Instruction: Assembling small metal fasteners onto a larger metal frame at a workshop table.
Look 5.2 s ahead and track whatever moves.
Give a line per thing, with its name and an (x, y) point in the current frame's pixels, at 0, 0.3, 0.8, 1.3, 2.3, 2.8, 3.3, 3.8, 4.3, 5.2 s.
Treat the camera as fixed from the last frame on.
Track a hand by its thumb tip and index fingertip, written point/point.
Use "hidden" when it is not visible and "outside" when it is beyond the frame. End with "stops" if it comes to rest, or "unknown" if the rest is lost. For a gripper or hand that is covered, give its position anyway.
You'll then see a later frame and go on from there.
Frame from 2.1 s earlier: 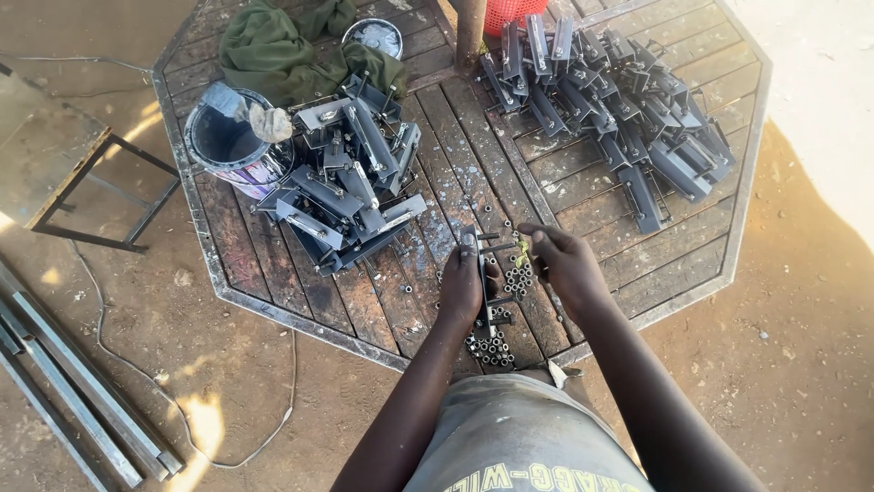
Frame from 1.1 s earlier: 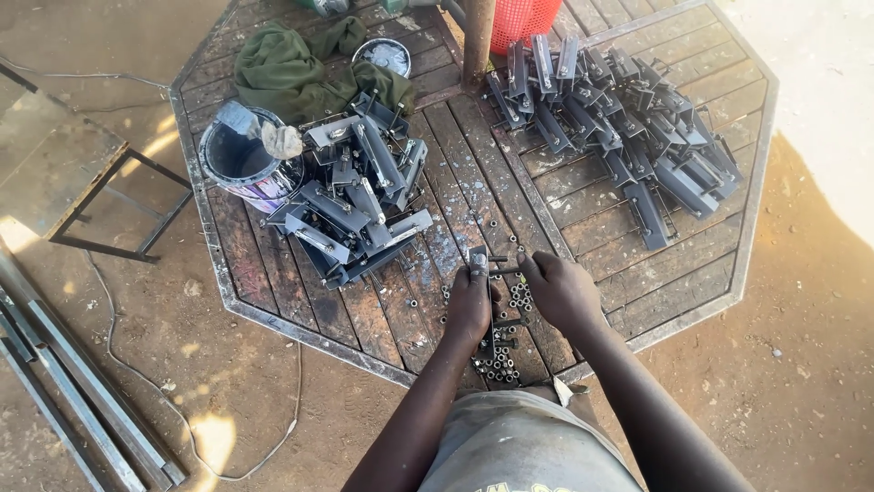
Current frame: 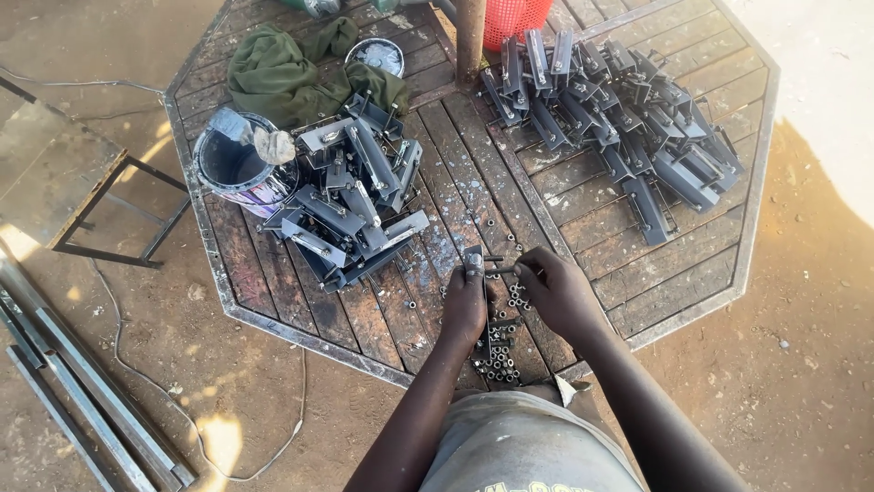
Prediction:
grey metal bracket with bolts: (482, 299) (484, 296) (485, 297) (490, 298) (474, 294) (450, 327) (461, 297) (466, 294) (478, 308) (446, 291)
small steel nut: hidden hidden hidden hidden hidden hidden hidden hidden (541, 273) (542, 292)
left hand: (470, 267)/(482, 271) (470, 261)/(484, 270) (473, 263)/(471, 268) (485, 265)/(480, 270) (464, 265)/(470, 277) (437, 290)/(447, 298) (444, 262)/(455, 273) (451, 258)/(462, 270) (465, 268)/(476, 278) (434, 272)/(438, 287)
right hand: (519, 267)/(518, 266) (522, 275)/(524, 250) (520, 277)/(517, 263) (531, 262)/(524, 286) (531, 276)/(532, 269) (544, 307)/(547, 296) (533, 296)/(532, 278) (540, 286)/(541, 278) (547, 273)/(551, 268) (545, 295)/(543, 287)

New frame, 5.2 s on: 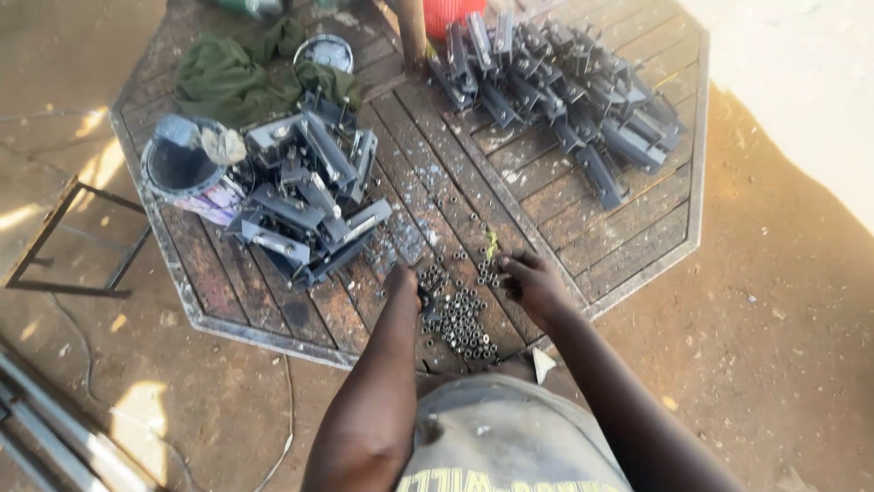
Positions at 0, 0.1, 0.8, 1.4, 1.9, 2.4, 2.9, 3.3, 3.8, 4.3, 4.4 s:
grey metal bracket with bolts: (412, 277) (417, 271) (471, 300) (476, 248) (471, 244) (475, 247) (480, 250) (486, 257) (480, 256) (468, 254) (473, 251)
small steel nut: (500, 262) (508, 258) (504, 269) (510, 221) (505, 220) (501, 224) (513, 229) (520, 237) (505, 237) hidden hidden
left hand: (398, 260)/(405, 275) (394, 248)/(409, 260) (459, 257)/(466, 274) (469, 221)/(469, 226) (465, 217)/(462, 222) (474, 223)/(471, 230) (482, 222)/(477, 233) (488, 228)/(483, 241) (480, 229)/(476, 238) (468, 227)/(469, 241) (474, 223)/(475, 241)
right hand: (503, 264)/(501, 258) (508, 258)/(507, 254) (502, 276)/(510, 270) (506, 229)/(516, 220) (499, 227)/(505, 215) (497, 227)/(508, 218) (511, 229)/(517, 230) (516, 225)/(520, 249) (502, 241)/(510, 240) (719, 121)/(748, 109) (769, 102)/(802, 91)

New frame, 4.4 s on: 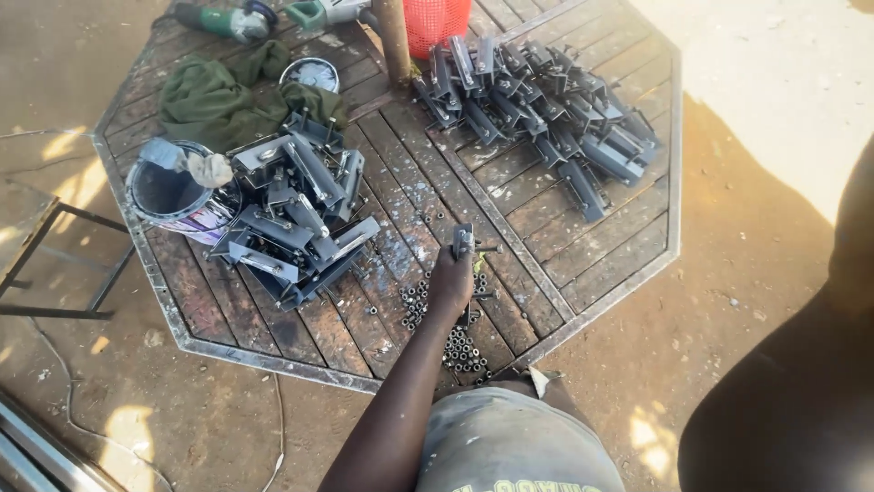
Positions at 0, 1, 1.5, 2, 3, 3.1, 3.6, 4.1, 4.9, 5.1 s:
grey metal bracket with bolts: (466, 267) (443, 316) (443, 316) (443, 316) (443, 316) (443, 316) (437, 311) (442, 317) (451, 245) (463, 256)
small steel nut: hidden hidden hidden hidden hidden hidden hidden (489, 289) (497, 252) (516, 247)
left hand: (466, 240)/(467, 257) (320, 162)/outside (293, 157)/(213, 69) (292, 185)/(235, 129) (432, 187)/(355, 103) (437, 173)/(365, 94) (447, 310)/(408, 298) (442, 306)/(444, 309) (459, 215)/(451, 233) (451, 211)/(463, 233)
right hand: (741, 128)/(770, 118) (763, 76)/(782, 71) (809, 68)/(832, 65) (849, 90)/(873, 90) (787, 157)/(803, 163) (772, 163)/(787, 171) (555, 274)/(550, 279) (492, 284)/(487, 283) (498, 263)/(498, 246) (519, 257)/(517, 240)

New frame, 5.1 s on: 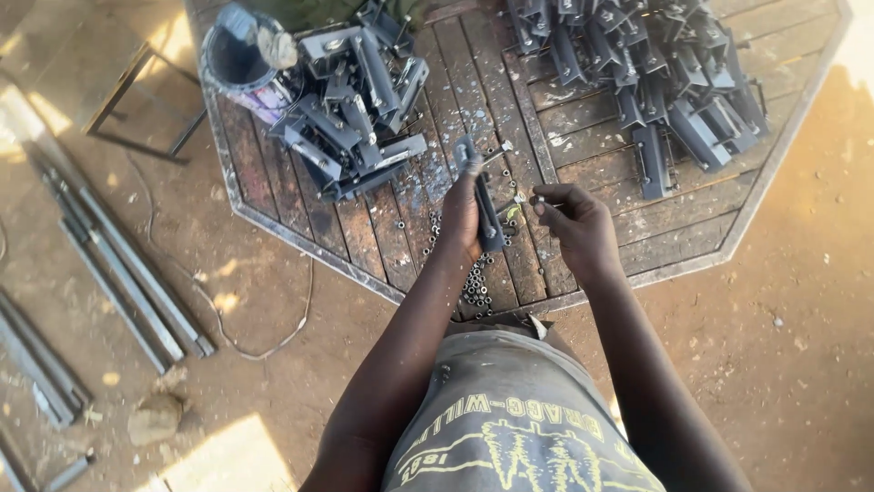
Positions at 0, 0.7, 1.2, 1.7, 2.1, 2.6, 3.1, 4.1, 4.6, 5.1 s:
grey metal bracket with bolts: (479, 194) (508, 211) (503, 212) (527, 206) (521, 204) (523, 204) (527, 204) (534, 205) (526, 202) (433, 182)
small steel nut: (537, 200) (550, 165) (537, 181) (563, 179) (563, 179) (561, 180) (565, 180) hidden hidden hidden
left hand: (479, 147)/(489, 171) (510, 185)/(517, 182) (505, 200)/(494, 181) (528, 202)/(524, 183) (525, 194)/(520, 178) (523, 198)/(523, 190) (524, 199)/(524, 187) (536, 192)/(531, 189) (526, 191)/(522, 181) (431, 154)/(436, 161)
right hand: (536, 210)/(540, 192) (556, 167)/(556, 156) (534, 185)/(533, 175) (566, 175)/(569, 183) (566, 178)/(562, 175) (561, 187)/(561, 171) (567, 170)/(561, 184) (542, 214)/(555, 185) (545, 203)/(552, 176) (501, 213)/(496, 202)

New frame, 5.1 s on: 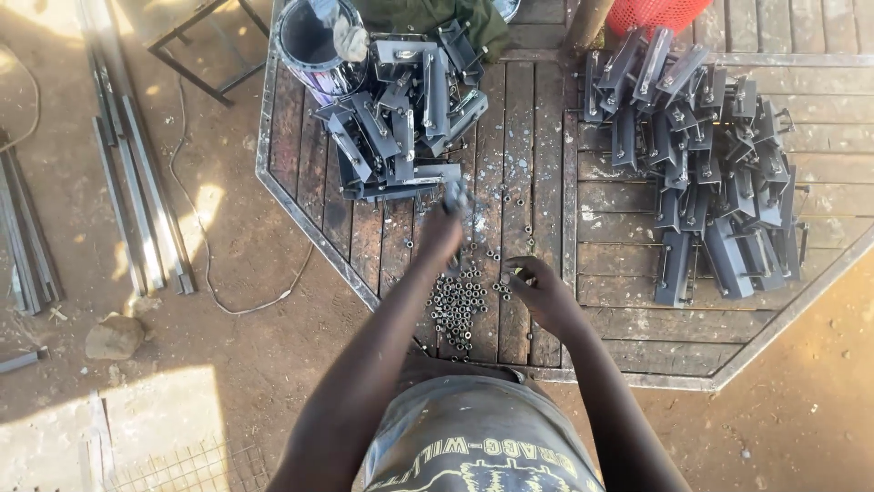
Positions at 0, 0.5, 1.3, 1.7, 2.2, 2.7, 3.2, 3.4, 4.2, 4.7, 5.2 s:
grey metal bracket with bolts: (455, 219) (398, 74) stops
grey metal bracket with bolts: (673, 268) (673, 268) (591, 249) (475, 245) (475, 250) (479, 246) (476, 242) (482, 244) stops
small steel nut: hidden hidden hidden hidden (534, 254) (521, 257) (514, 263) (518, 268) (523, 270) (529, 271) (522, 272)
left hand: (461, 199)/(464, 204) (472, 190)/(466, 190) (515, 237)/(501, 240) (490, 224)/(474, 223) (458, 223)/(485, 230) (466, 215)/(472, 225) (461, 208)/(467, 218) (468, 208)/(475, 222) stops
right hand: (509, 279)/(509, 265) (606, 235)/(613, 233) (585, 261)/(583, 266) (521, 246)/(518, 244) (531, 254)/(523, 236) (522, 267)/(515, 247) (516, 261)/(515, 252) (519, 258)/(529, 277) (525, 257)/(531, 277) (530, 260)/(531, 259) (528, 272)/(533, 281)

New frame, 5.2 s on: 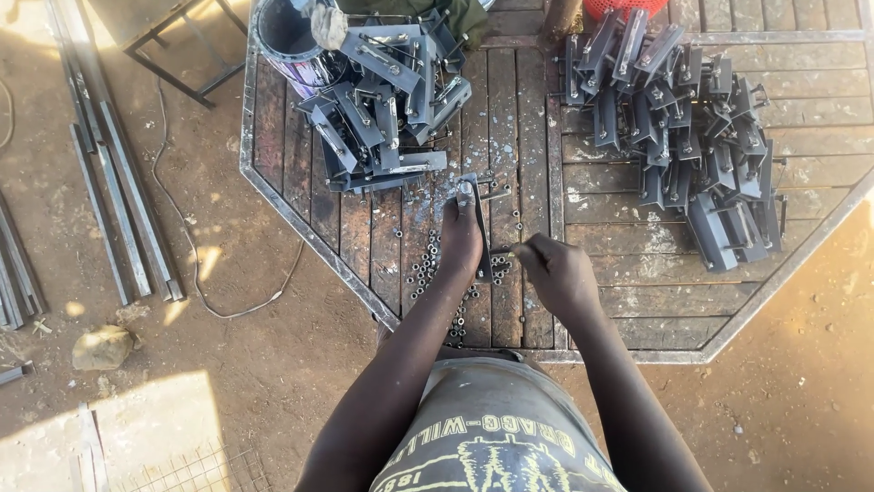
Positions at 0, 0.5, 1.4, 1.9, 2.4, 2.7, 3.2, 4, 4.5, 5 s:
grey metal bracket with bolts: (477, 228) (467, 231) (459, 250) (466, 248) (465, 253) (466, 254) (469, 252) (475, 259) (480, 264) (481, 267)
small steel nut: hidden hidden (500, 264) (507, 265) (520, 231) (507, 233) (504, 220) (508, 229) (518, 240) (507, 240)
left hand: (462, 192)/(469, 204) (454, 199)/(461, 211) (444, 212)/(454, 227) (458, 211)/(465, 227) (459, 219)/(461, 232) (461, 220)/(462, 231) (461, 216)/(464, 230) (473, 219)/(470, 232) (489, 224)/(479, 236) (486, 231)/(479, 239)
right hand: (518, 248)/(523, 258) (528, 246)/(524, 250) (500, 287)/(514, 271) (518, 269)/(518, 263) (523, 230)/(519, 234) (512, 236)/(506, 227) (503, 229)/(510, 226) (509, 223)/(520, 212) (526, 227)/(517, 236) (510, 237)/(510, 241)

